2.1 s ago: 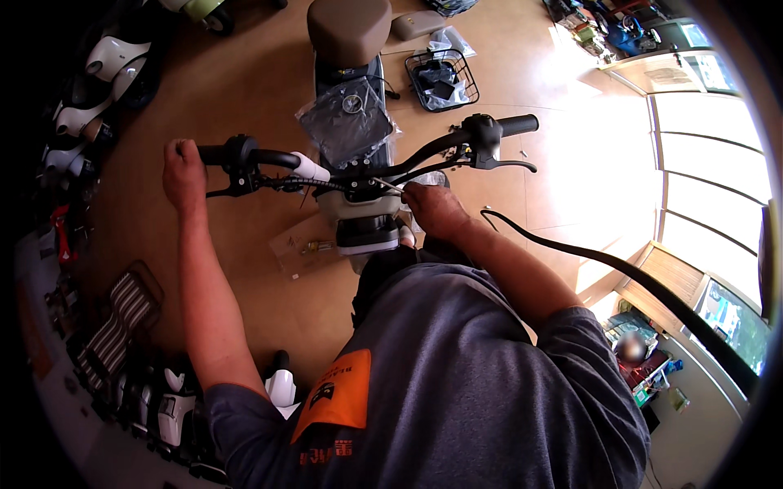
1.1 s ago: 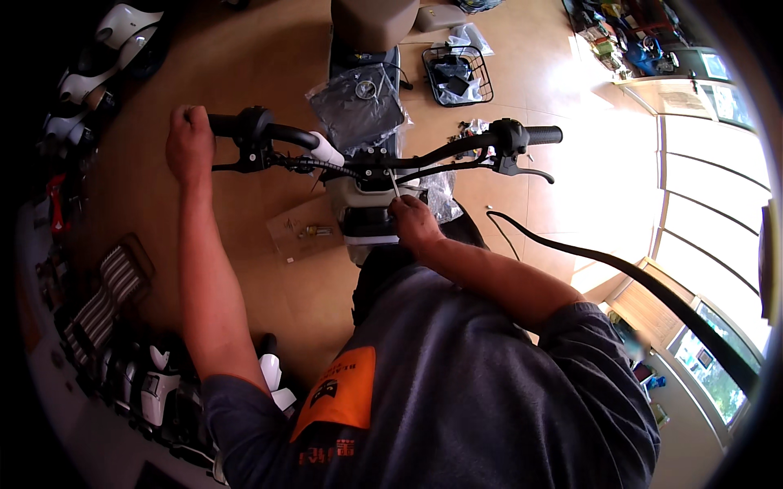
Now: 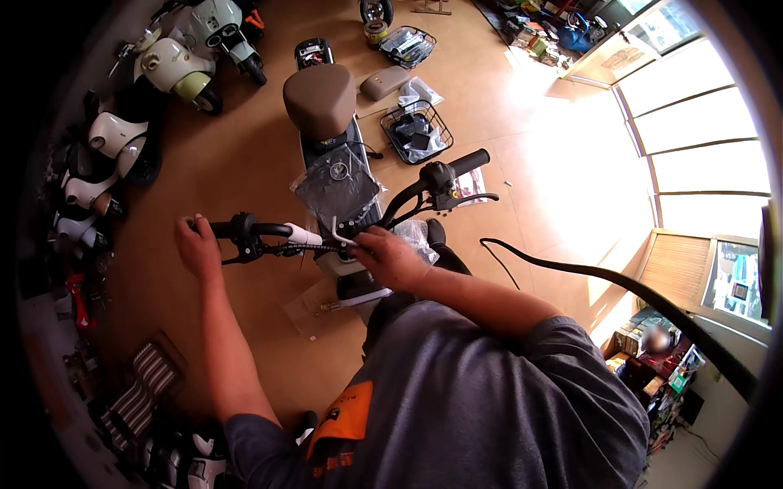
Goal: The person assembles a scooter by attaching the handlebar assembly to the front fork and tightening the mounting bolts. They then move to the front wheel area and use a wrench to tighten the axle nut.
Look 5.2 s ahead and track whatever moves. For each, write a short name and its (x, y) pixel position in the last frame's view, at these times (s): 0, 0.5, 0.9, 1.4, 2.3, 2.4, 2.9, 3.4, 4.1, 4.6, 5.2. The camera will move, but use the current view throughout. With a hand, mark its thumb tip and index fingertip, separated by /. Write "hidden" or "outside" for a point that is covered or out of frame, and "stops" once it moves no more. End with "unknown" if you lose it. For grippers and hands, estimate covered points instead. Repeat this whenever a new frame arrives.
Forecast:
silver L-shaped hex key: (341, 237) (412, 198) (418, 241) (424, 291) hidden hidden hidden (432, 279) (410, 274) (408, 268) (408, 268)
open-ended wrench: hidden hidden hidden hidden hidden hidden hidden (438, 280) (420, 274) (428, 264) (428, 264)
left hand: (198, 215)/(192, 218) (197, 218)/(183, 221) (194, 238)/(183, 242) (403, 293)/(412, 280) (483, 406)/(478, 404) (491, 407)/(487, 405) (415, 356)/(414, 357) (395, 321)/(375, 326) (367, 312)/(352, 309) (363, 325)/(352, 329) (364, 303)/(371, 304)
right hand: (358, 252)/(362, 249) (419, 218)/(418, 191) (436, 247)/(433, 235) (444, 316)/(438, 290) (510, 351)/(508, 334) (512, 348)/(508, 331) (486, 342)/(492, 336) (439, 292)/(444, 289) (414, 272)/(412, 264) (392, 291)/(394, 281) (405, 302)/(402, 295)

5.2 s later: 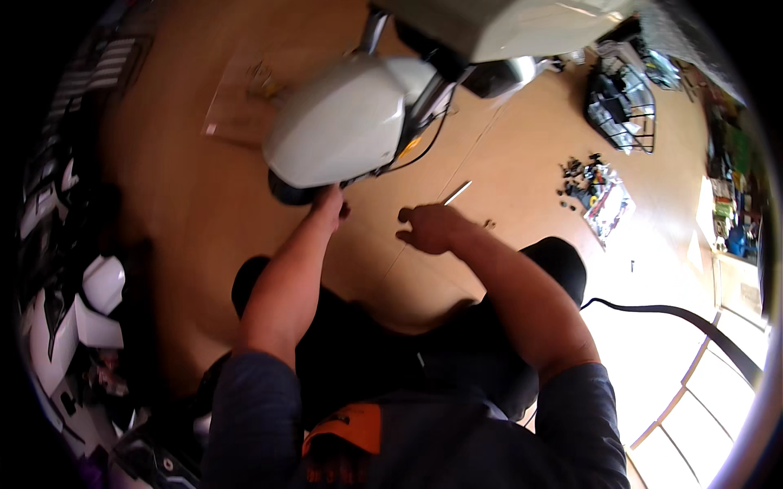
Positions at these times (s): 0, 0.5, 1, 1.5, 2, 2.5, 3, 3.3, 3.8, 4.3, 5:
left hand: (334, 174)/(341, 189) (319, 179)/(325, 192) (317, 179)/(324, 189) (323, 182)/(314, 175) (328, 183)/(321, 180) (333, 182)/(329, 188) (312, 176)/(301, 173) (317, 179)/(310, 179) stops
right hand: (400, 235)/(406, 220) (383, 236)/(389, 220) (383, 236)/(387, 220) (378, 238)/(382, 221) (385, 234)/(390, 219) (385, 231)/(390, 218) (378, 230)/(379, 223) (382, 228)/(382, 221) stops

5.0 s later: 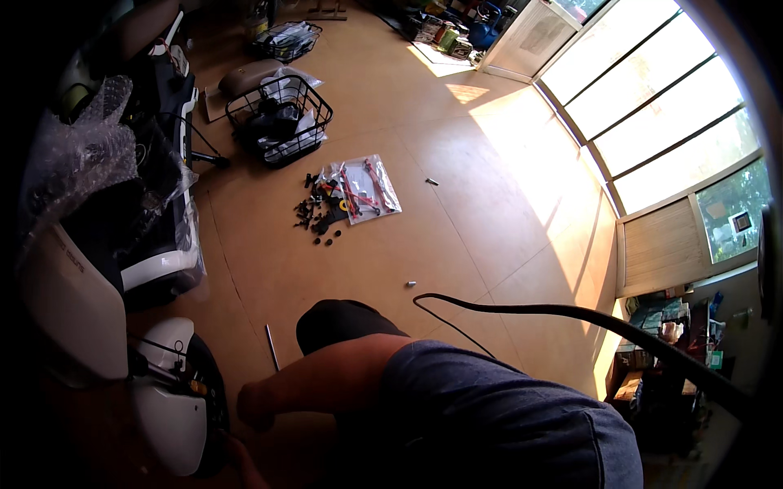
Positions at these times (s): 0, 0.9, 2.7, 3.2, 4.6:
left hand: (216, 428)/(212, 427) (232, 435)/(218, 433) (222, 427)/(223, 428) (221, 427)/(223, 431) (224, 433)/(226, 436)

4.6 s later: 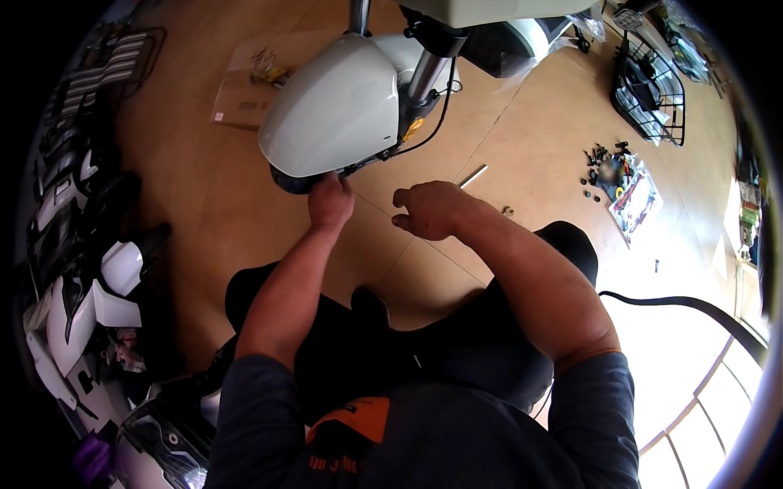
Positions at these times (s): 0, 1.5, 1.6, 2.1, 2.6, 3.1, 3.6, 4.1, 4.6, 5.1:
black brake cable: (440, 122) (440, 122) (440, 122) (445, 127) (473, 139) (586, 112) (616, 82) (553, 41) (526, 35) (507, 41)
left hand: (342, 174)/(338, 177) (349, 161)/(353, 173) (349, 158)/(352, 171) (399, 221)/(393, 237) (435, 263)/(415, 267) (415, 191)/(414, 203) (417, 180)/(422, 187) (437, 139)/(442, 140) (434, 101)/(435, 119) (439, 108)/(445, 117)
right hand: (400, 220)/(409, 207) (419, 182)/(431, 171) (410, 171)/(426, 158) (417, 174)/(416, 170) (482, 206)/(488, 212) (542, 145)/(531, 144) (571, 79)/(557, 80) (497, 51)/(494, 52) (468, 57)/(474, 58) (451, 61)/(458, 62)

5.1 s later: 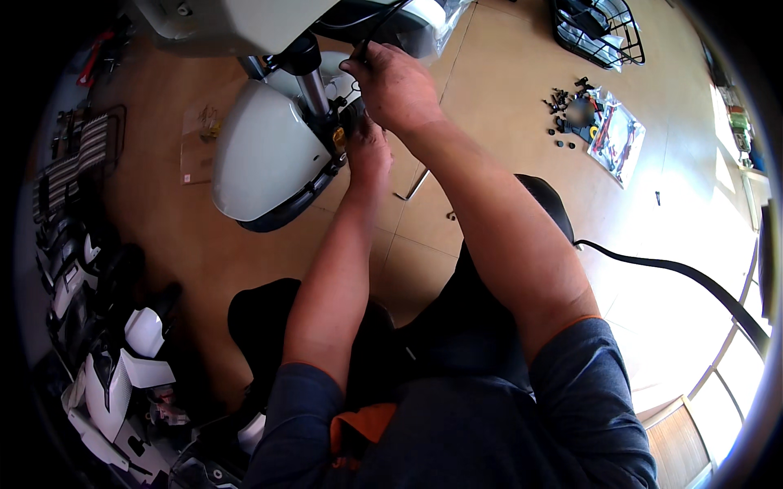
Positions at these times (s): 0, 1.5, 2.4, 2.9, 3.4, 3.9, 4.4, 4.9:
black brake cable: (377, 24) (359, 104) (357, 94) (360, 91) (366, 92) (357, 97) stops
left hand: (369, 110)/(381, 115) (343, 196)/(335, 201) (322, 189)/(321, 193) (327, 185)/(332, 194) (338, 179)/(339, 190) (326, 182)/(329, 191) (329, 186)/(330, 190) (307, 197)/(305, 206)
right hand: (347, 65)/(358, 62) (348, 153)/(348, 162) (338, 140)/(332, 149) (337, 142)/(339, 148) (342, 140)/(341, 144) (338, 141)/(340, 146) (334, 164)/(327, 166) (322, 182)/(322, 172)

